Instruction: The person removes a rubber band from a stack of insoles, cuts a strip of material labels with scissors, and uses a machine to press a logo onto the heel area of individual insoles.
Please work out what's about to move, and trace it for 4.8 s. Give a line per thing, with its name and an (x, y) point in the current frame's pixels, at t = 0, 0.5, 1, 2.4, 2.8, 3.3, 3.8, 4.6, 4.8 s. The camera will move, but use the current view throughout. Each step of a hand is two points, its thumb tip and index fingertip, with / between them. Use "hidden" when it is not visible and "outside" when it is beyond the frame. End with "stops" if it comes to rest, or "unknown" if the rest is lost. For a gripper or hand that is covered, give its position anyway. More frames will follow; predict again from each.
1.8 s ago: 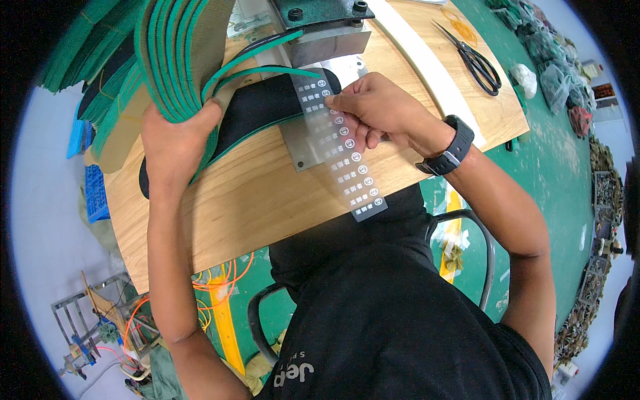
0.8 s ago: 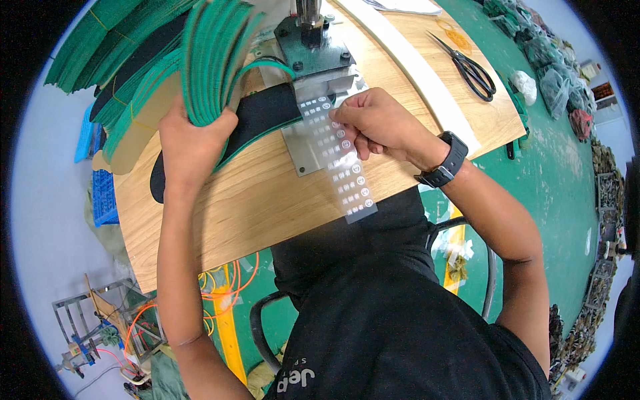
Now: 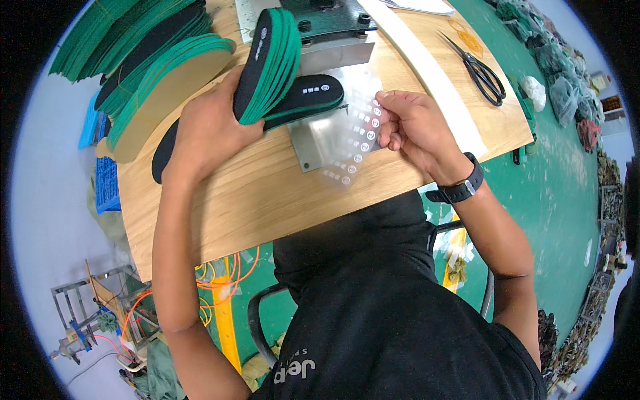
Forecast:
stack of black and green insoles: (245, 108) (210, 115) (215, 113) (234, 110) (235, 123) (222, 137) (263, 196) (499, 63) (498, 73)
stack of black and green insoles: (162, 90) (162, 90) (162, 90) (162, 90) (162, 90) (162, 90) (162, 90) (170, 85) (128, 85)
clear strip of logo labels: (358, 135) (336, 149) (337, 152) (344, 137) (397, 127) stops
left hand: (260, 119)/(240, 69) (211, 102)/(202, 94) (221, 99)/(210, 92) (242, 109)/(221, 78) (217, 141)/(204, 90) (210, 206)/(173, 159) (122, 192)/(114, 152) (174, 96)/(147, 77) (124, 99)/(108, 92)
right hand: (376, 92)/(377, 113) (332, 105)/(341, 127) (333, 105)/(341, 127) (346, 108)/(357, 127) (408, 90)/(421, 81) (218, 227)/(185, 184) (270, 236)/(259, 182) (507, 48)/(505, 62) (495, 47)/(508, 40)

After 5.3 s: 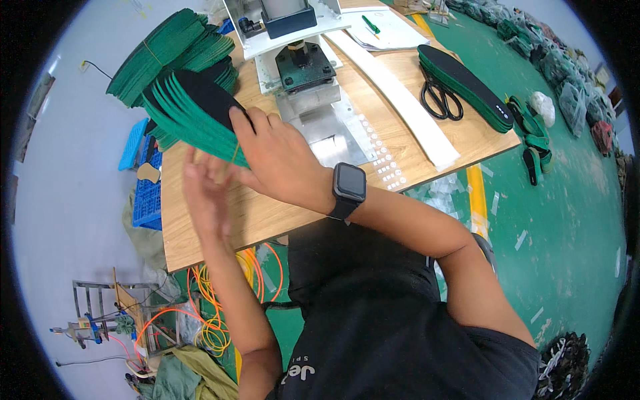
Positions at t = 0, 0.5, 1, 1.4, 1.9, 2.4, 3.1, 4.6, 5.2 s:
stack of black and green insoles: (215, 125) (247, 197) (269, 187) (212, 197) (247, 194) (252, 191) (254, 196) (271, 200) (273, 198)
yellow rubber band: (236, 152) (236, 209) (272, 272) (262, 200) (324, 143) (344, 148) (361, 157) (367, 148) (381, 165)
left hand: (188, 158)/(190, 141) (201, 201)/(223, 171) (228, 205)/(226, 181) (159, 243)/(164, 195) (217, 225)/(193, 184) (235, 227)/(202, 185) (227, 229)/(198, 198) (204, 209)/(202, 195) (229, 239)/(191, 193)
right hand: (240, 182)/(235, 125) (264, 211)/(257, 197) (329, 305)/(299, 299) (252, 237)/(242, 178) (300, 198)/(282, 152) (307, 188)/(291, 139) (322, 195)/(297, 150) (325, 176)/(323, 155) (348, 197)/(334, 148)

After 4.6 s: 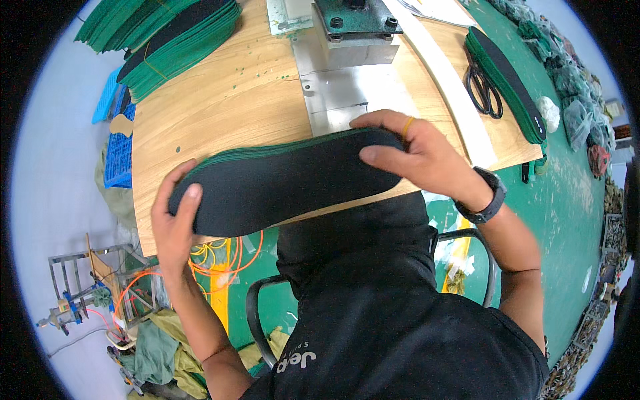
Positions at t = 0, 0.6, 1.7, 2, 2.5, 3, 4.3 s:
stack of black and green insoles: (285, 182) (287, 178) (278, 97) (288, 97) stops
clear strip of logo labels: hidden hidden hidden (407, 112) (418, 171) (398, 162) (407, 188)
black scissors: (482, 87) (482, 87) (482, 87) (482, 87) (482, 87) (488, 91) (452, 231)
yellow rubber band: (407, 127) (420, 149) (397, 70) (445, 109) (455, 180) hidden hidden
left hand: (188, 186)/(185, 163) (222, 226)/(169, 161) (222, 137)/(190, 79) (189, 144)/(167, 119) (394, 147)/(392, 157) (392, 145)/(396, 149) (402, 182)/(399, 191)
right hand: (363, 158)/(359, 127) (380, 184)/(376, 122) (354, 97)/(371, 65) (405, 117)/(414, 97) (426, 173)/(439, 158) (488, 92)/(497, 79) (447, 263)/(441, 213)

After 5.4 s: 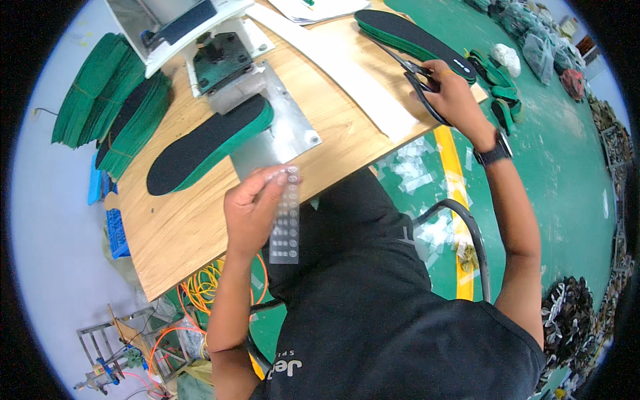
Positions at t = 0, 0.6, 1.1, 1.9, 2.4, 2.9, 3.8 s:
clear strip of logo labels: (285, 215) (262, 207) (269, 145) (267, 150) (253, 147) (262, 146) (261, 148)
black scissors: (420, 78) (397, 68) stops
yellow rubber band: hidden (306, 184) (291, 109) (289, 111) (297, 130) (288, 112) (286, 114)
left hand: (279, 179)/(288, 173) (237, 189)/(250, 177) (231, 154)/(214, 116) (229, 152)/(212, 115) (211, 145)/(205, 130) (189, 144)/(190, 146) (225, 150)/(210, 115)
right hand: (420, 93)/(428, 66) (267, 205)/(275, 207) (261, 122)/(267, 140) (262, 119)/(262, 137) (264, 139)/(273, 157) (262, 121)/(264, 140) (260, 124)/(264, 143)

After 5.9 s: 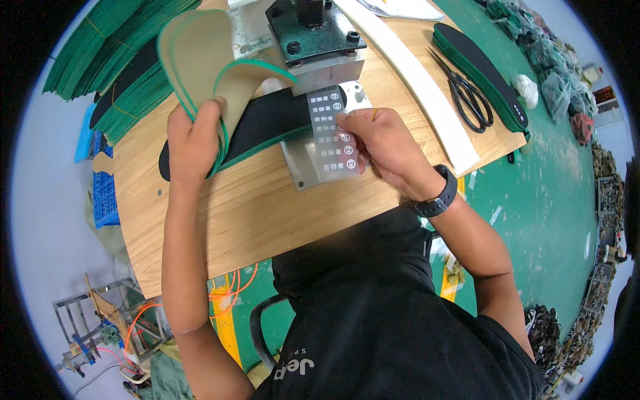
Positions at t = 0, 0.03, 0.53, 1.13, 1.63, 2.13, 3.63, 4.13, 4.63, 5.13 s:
stack of black and green insoles: (242, 130) (243, 130) (247, 126) (257, 124) (239, 130) (240, 128) (237, 129) (259, 121) (234, 129) (233, 132)
clear strip of logo labels: (333, 135) (334, 135) (327, 134) (326, 137) (334, 126) (328, 126) (325, 120) (323, 126) (328, 109) (319, 116)
left hand: (218, 100)/(224, 103) (214, 98)/(221, 101) (217, 100)/(221, 103) (280, 138)/(260, 95) (214, 103)/(219, 101) (220, 103)/(223, 104) (217, 107)/(218, 104) (270, 139)/(254, 84) (224, 109)/(223, 98) (220, 111)/(220, 107)

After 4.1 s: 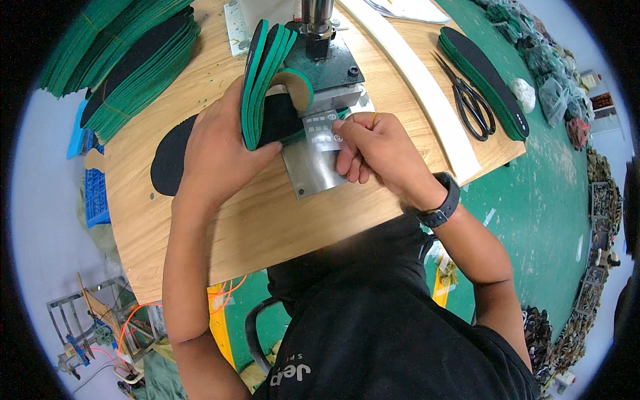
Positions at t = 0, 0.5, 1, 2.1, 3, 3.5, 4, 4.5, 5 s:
stack of black and green insoles: (255, 125) (228, 134) (227, 136) (225, 131) (222, 135) (248, 130) (242, 128) (210, 136) (211, 136)
clear strip of logo labels: (323, 131) (328, 113) (318, 120) (334, 115) (317, 118) (318, 123) (343, 105) (315, 113) (317, 113)
yellow rubber band: (374, 120) (380, 117) (367, 114) (378, 115) (365, 109) (368, 109) (397, 111) (362, 102) (363, 103)
left hand: (267, 144)/(250, 85) (218, 112)/(217, 100) (214, 114)/(214, 109) (228, 119)/(219, 105) (217, 116)/(210, 105) (262, 140)/(244, 86) (254, 144)/(240, 91) (202, 114)/(194, 101) (203, 116)/(196, 106)
right hand: (336, 126)/(340, 150) (348, 120)/(346, 144) (331, 122)/(342, 151) (344, 116)/(345, 138) (331, 118)/(338, 140) (336, 119)/(338, 138) (365, 112)/(360, 125) (333, 119)/(336, 133) (333, 118)/(338, 133)

